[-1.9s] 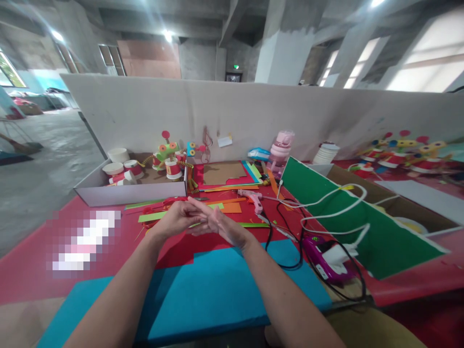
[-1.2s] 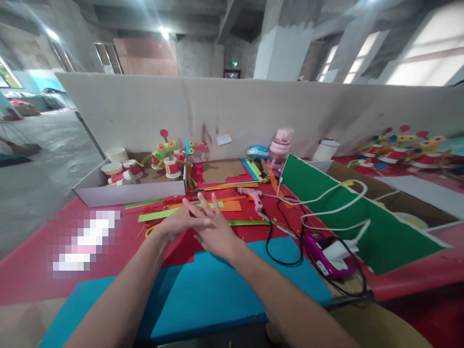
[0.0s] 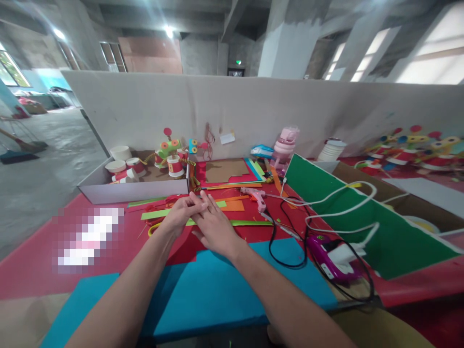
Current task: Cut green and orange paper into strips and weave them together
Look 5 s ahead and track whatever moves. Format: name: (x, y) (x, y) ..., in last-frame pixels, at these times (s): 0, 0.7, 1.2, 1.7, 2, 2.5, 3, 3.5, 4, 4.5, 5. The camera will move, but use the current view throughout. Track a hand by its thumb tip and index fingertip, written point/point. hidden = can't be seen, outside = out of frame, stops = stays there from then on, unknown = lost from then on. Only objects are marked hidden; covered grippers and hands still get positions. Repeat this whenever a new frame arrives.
long light green paper strip: (235, 223) (235, 223) (235, 223) (235, 223) (235, 223) (234, 223) (239, 223) (242, 226) stops
left hand: (208, 205)/(206, 208) (209, 208)/(209, 209) (212, 209)/(210, 209) (193, 187)/(198, 184) (201, 211)/(197, 212) (191, 220)/(195, 219) (199, 202)/(196, 193) (197, 205)/(197, 201) (195, 203)/(194, 205) (192, 197)/(193, 192) (201, 204)/(198, 208)
right hand: (196, 229)/(184, 205) (196, 227)/(185, 207) (196, 229)/(185, 207) (226, 196)/(211, 182) (211, 201)/(211, 187) (198, 228)/(197, 212) (204, 209)/(201, 206) (204, 207)/(200, 203) (203, 207)/(202, 207) stops

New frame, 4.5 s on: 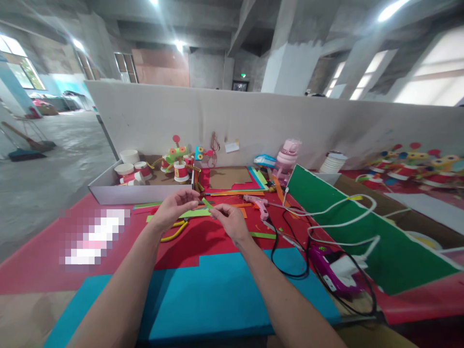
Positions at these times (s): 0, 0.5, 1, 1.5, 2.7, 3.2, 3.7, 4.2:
long light green paper strip: (249, 234) (247, 232) (248, 233) (246, 233) (246, 233) (245, 221) (245, 219) (246, 224)
left hand: (199, 201)/(200, 197) (208, 209)/(203, 213) (203, 204)/(203, 208) (209, 208)/(204, 213) (202, 212)/(200, 209) (205, 210)/(203, 211) (204, 209)/(202, 211) (199, 204)/(194, 210)

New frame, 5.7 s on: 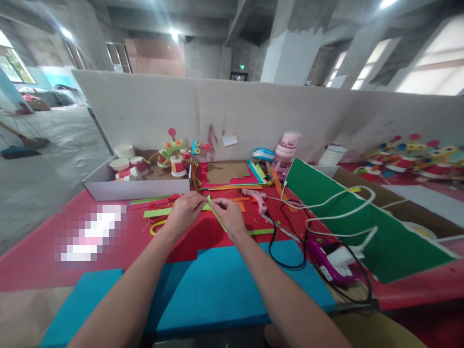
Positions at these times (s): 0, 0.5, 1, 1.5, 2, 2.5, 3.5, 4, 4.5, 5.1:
long light green paper strip: (226, 230) (226, 221) (248, 230) (220, 183) (252, 190) (251, 190) (242, 202) (235, 197) (231, 198) (222, 196)
left hand: (205, 202)/(209, 202) (195, 206)/(199, 205) (209, 203)/(208, 201) (192, 188)/(188, 190) (204, 199)/(201, 200) (203, 198)/(199, 200) (207, 201)/(205, 204) (202, 195)/(200, 198) (205, 196)/(202, 198) (204, 196)/(200, 202)
right hand: (211, 202)/(208, 202) (214, 199)/(212, 201) (209, 202)/(209, 204) (205, 198)/(204, 194) (212, 197)/(210, 197) (213, 196)/(212, 201) (212, 200)/(213, 201) (217, 195)/(218, 198) (216, 195)/(219, 193) (214, 195)/(214, 199)

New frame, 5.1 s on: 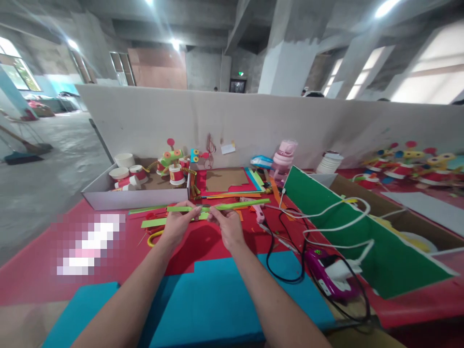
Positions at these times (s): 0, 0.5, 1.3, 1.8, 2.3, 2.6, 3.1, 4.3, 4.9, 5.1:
long light green paper strip: (220, 207) (218, 210) (225, 208) (228, 207) (236, 209) (225, 185) (207, 189) (162, 190) (165, 183) (164, 183)
left hand: (201, 207)/(198, 213) (206, 212)/(203, 214) (200, 207)/(197, 212) (198, 206)/(196, 211) (191, 203)/(199, 213) (214, 224)/(210, 223) (201, 212)/(204, 209) (191, 199)/(195, 198) stops
right hand: (212, 207)/(211, 210) (209, 208)/(207, 213) (215, 205)/(215, 210) (217, 205)/(216, 210) (209, 212)/(209, 215) (213, 208)/(211, 211) (207, 212)/(206, 218) (210, 209)/(213, 216) (203, 220)/(207, 224) (202, 219)/(204, 218)

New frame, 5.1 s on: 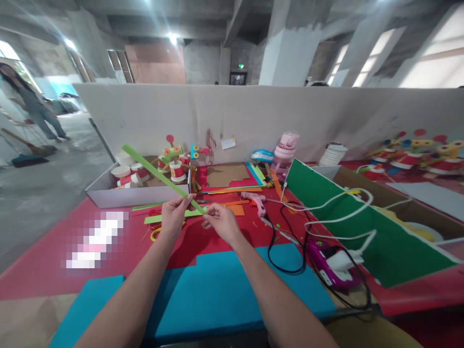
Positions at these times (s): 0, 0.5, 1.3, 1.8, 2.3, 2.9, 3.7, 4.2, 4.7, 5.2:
long light green paper strip: (164, 180) (167, 177) (172, 180) (164, 188) (168, 189) (171, 183) (174, 188) (176, 188) (178, 192) (183, 192)
left hand: (193, 196)/(195, 195) (197, 200)/(199, 203) (200, 206)/(196, 211) (191, 196)/(188, 203) (189, 197)/(185, 204) (208, 208)/(206, 211) (207, 208)/(204, 212) (207, 207)/(202, 212) (203, 205)/(200, 209) (206, 206)/(202, 208)
right hand: (202, 214)/(204, 213) (203, 211)/(202, 212) (202, 215)/(204, 220) (201, 212)/(205, 214) (211, 202)/(209, 212) (208, 210)/(203, 202) (207, 210)/(204, 207) stops

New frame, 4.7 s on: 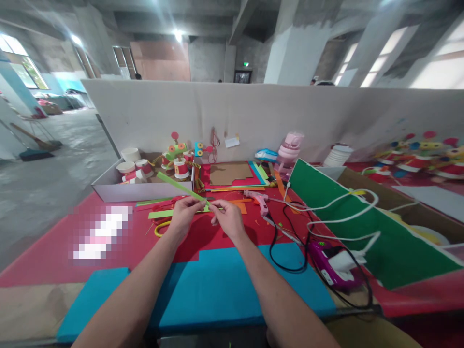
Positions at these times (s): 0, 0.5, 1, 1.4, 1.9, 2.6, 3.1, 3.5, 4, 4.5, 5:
long light green paper strip: (183, 189) (188, 188) (183, 196) (187, 190) (191, 187) (189, 190) (191, 189) (189, 191) (188, 191) (190, 190) (192, 191)

